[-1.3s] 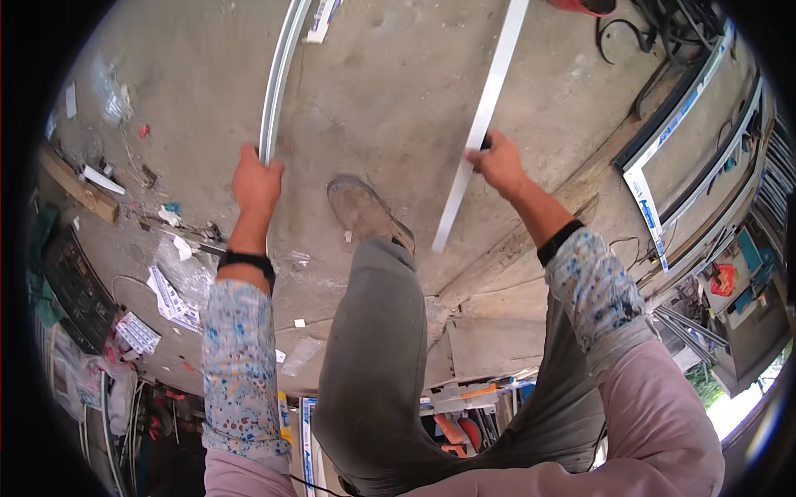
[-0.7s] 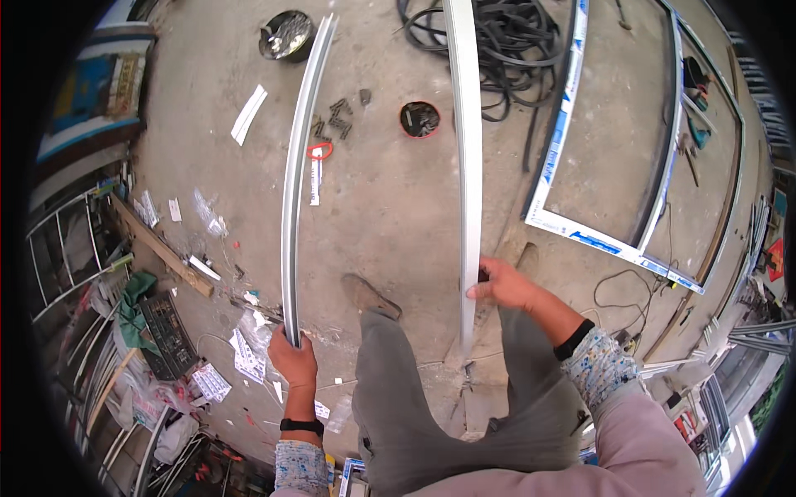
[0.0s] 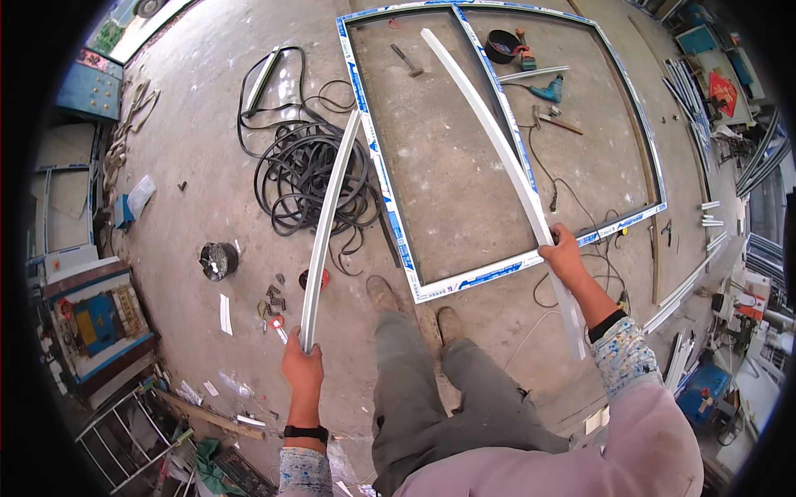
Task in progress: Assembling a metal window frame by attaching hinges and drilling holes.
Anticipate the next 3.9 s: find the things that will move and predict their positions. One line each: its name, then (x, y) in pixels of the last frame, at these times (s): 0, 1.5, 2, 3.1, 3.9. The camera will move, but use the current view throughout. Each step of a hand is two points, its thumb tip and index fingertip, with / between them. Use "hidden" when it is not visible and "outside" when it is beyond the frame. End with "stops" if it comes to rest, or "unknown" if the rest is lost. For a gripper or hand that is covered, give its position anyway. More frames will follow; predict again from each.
white aluminium glazing strip: (325, 226) (385, 51) (375, 55) (418, 46) (418, 46)
white aluminium glazing strip: (511, 162) (529, 80) (517, 63) (477, 72) (473, 67)
left hand: (317, 349)/(299, 329) (364, 97)/(350, 96) (356, 92)/(345, 91) (478, 62)/(478, 66) (474, 62)/(472, 63)
right hand: (544, 248)/(548, 235) (559, 122)/(562, 121) (536, 99)/(544, 96) (495, 135)/(504, 126) (497, 127)/(496, 112)

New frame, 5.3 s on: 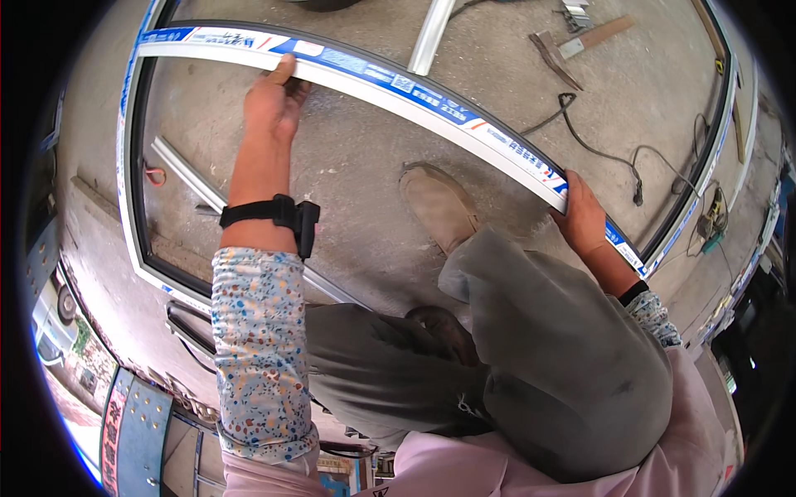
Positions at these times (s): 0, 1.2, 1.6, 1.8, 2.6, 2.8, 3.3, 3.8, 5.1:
white aluminium glazing strip: (205, 193) (205, 193) (205, 193) (205, 193) (251, 221) (231, 269) (241, 296) (251, 315) (239, 295)
white aluminium glazing strip: (363, 91) (295, 66) (311, 64) (337, 76) (257, 40) stops
left hand: (287, 56)/(288, 56) (248, 57)/(262, 53) (231, 42)/(243, 43) (234, 77)/(207, 84) (307, 252)/(300, 247) (281, 291)/(273, 287) (304, 312)/(299, 307) (294, 315)/(271, 320) (330, 317)/(295, 326)
right hand: (553, 205)/(565, 167) (417, 126)/(388, 76) (422, 131)/(393, 80) (415, 122)/(385, 74) (571, 187)/(581, 154) (563, 180)/(569, 149) (543, 120)/(526, 85) (307, 222)/(281, 180) (254, 305)/(253, 286)

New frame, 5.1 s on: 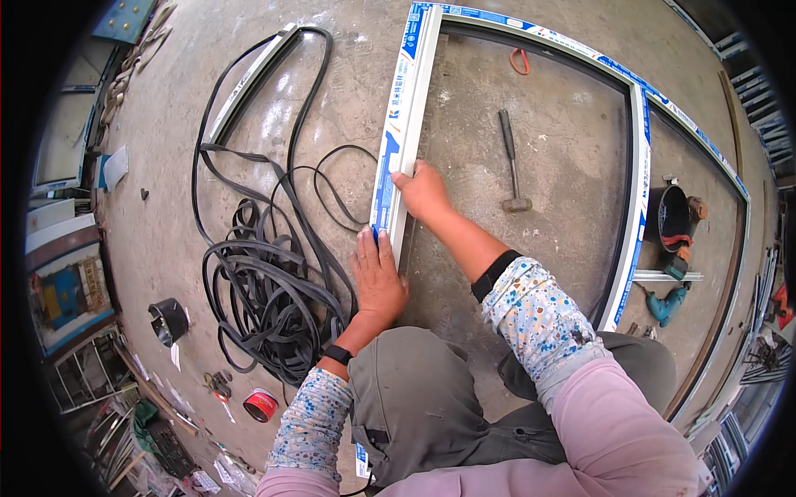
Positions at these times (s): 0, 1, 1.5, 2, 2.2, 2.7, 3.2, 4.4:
white aluminium glazing strip: (409, 155) (406, 159) (409, 147) (410, 148) (422, 146) (413, 145) (332, 370) (332, 370)
left hand: (396, 271)/(380, 233) (402, 242)/(364, 207) (408, 203)/(376, 177) (408, 164)/(380, 149) (412, 166)/(384, 149) (414, 167)/(386, 148) (398, 161)/(368, 142) (645, 113)/(647, 102)
right hand: (392, 174)/(406, 168) (397, 173)/(411, 173) (393, 165)/(410, 156) (416, 88)/(419, 90) (419, 87)/(421, 92) (418, 108)/(434, 96) (622, 292)/(639, 277) (574, 314)/(594, 299)

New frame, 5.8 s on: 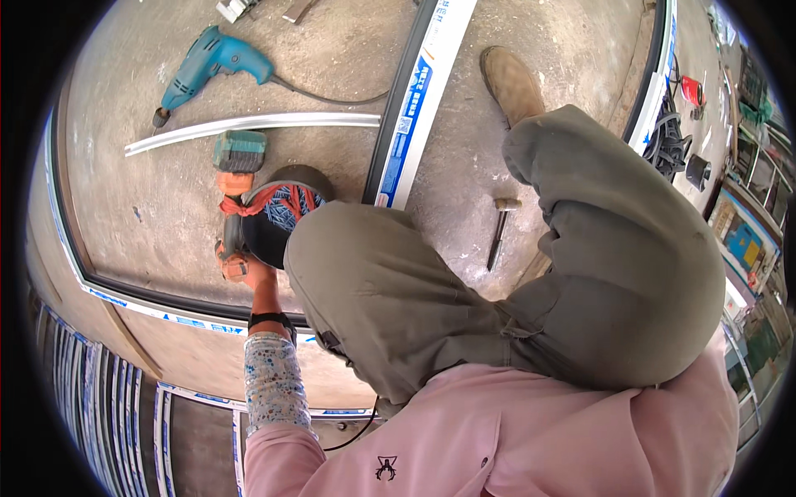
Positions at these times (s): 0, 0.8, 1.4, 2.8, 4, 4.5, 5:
small metal hinge jig: hidden (199, 94) outside (400, 46) (438, 53) (497, 49) (509, 51)
left hand: (259, 250)/(232, 249) (228, 70)/(205, 70) outside (382, 9)/(381, 10) (314, 262)/(293, 270) (338, 254)/(324, 253) (327, 231)/(326, 215)
right hand: (574, 147)/(579, 134) (539, 73)/(536, 61) outside (427, 16)/outside (447, 66)/(435, 51) (509, 65)/(498, 47) (517, 65)/(508, 48)

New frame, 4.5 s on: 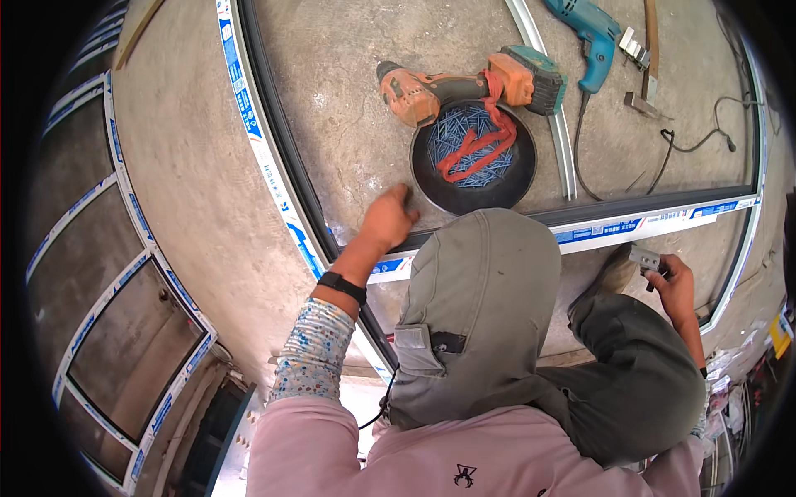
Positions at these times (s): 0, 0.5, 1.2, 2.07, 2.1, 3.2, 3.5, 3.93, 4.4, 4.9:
small metal hinge jig: (647, 260) (649, 268) (646, 268) (642, 260) (642, 259) (682, 258) (683, 244) (666, 245) (673, 246) (668, 239)
black bowl of screws: (473, 158) (483, 162) (353, 119) (351, 111) (359, 116) (568, 192) (568, 192) (568, 192) (568, 192) hidden
orange cordless drill: (463, 87) (463, 87) (459, 46) (442, 24) (443, 26) (581, 116) stops
long steel nail: (636, 180) (636, 180) (636, 180) (636, 180) (636, 180) (636, 180) (636, 180) (636, 180) (636, 180) (674, 212)
left hand: (414, 209)/(402, 192) (464, 197)/(462, 183) (336, 160)/(348, 153) (349, 149)/(362, 145) (353, 158)/(364, 153) (622, 162)/(617, 140) (614, 174)/(603, 152) (648, 97)/(639, 84) (640, 155)/(632, 141) (614, 167)/(610, 149)
right hand: (650, 277)/(656, 264) (652, 282)/(657, 269) (648, 282)/(653, 273) (646, 275)/(652, 264) (646, 274)/(652, 263) (675, 265)/(694, 252) (677, 251)/(689, 244) (663, 252)/(674, 244) (666, 252)/(676, 244) (663, 244)/(671, 237)

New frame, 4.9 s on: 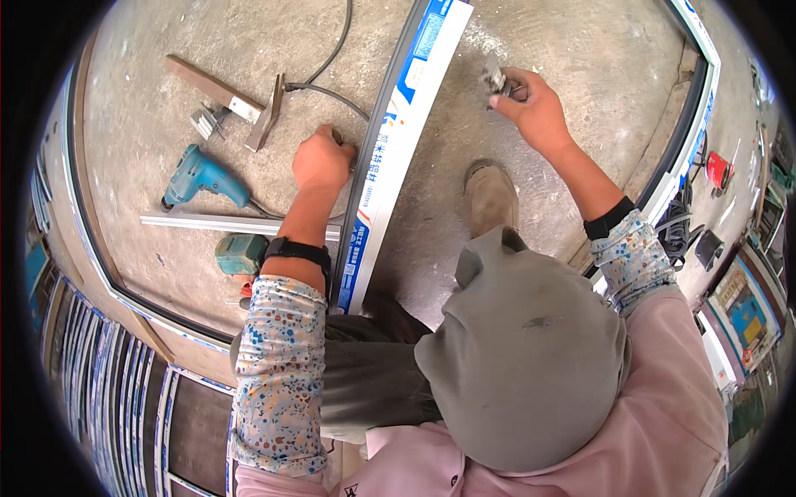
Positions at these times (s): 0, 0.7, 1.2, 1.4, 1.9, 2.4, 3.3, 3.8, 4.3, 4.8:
small metal hinge jig: (499, 82) (440, 78) (388, 84) (368, 84) (342, 94) (328, 93) (328, 96) (337, 91) (337, 89) (345, 90)
long steel nail: (383, 136) (473, 112) (449, 99) (432, 98) (461, 93) (420, 137) (424, 122) (404, 114) (398, 118) hidden
left hand: (348, 147)/(331, 140) (425, 96)/(423, 91) (386, 88)/(368, 79) (373, 81)/(390, 74) (304, 91)/(347, 73) (289, 93)/(341, 69) (305, 105)/(338, 72) (317, 97)/(346, 67) (325, 99)/(345, 65) (352, 103)/(356, 67)
right hand: (495, 101)/(505, 71) (455, 118)/(450, 60) (419, 109)/(402, 85) (404, 107)/(390, 81) (437, 95)/(425, 116) (407, 158)/(430, 178) (411, 132)/(421, 146) (423, 122)/(409, 111) (416, 121)/(404, 114) (391, 119)/(389, 78)

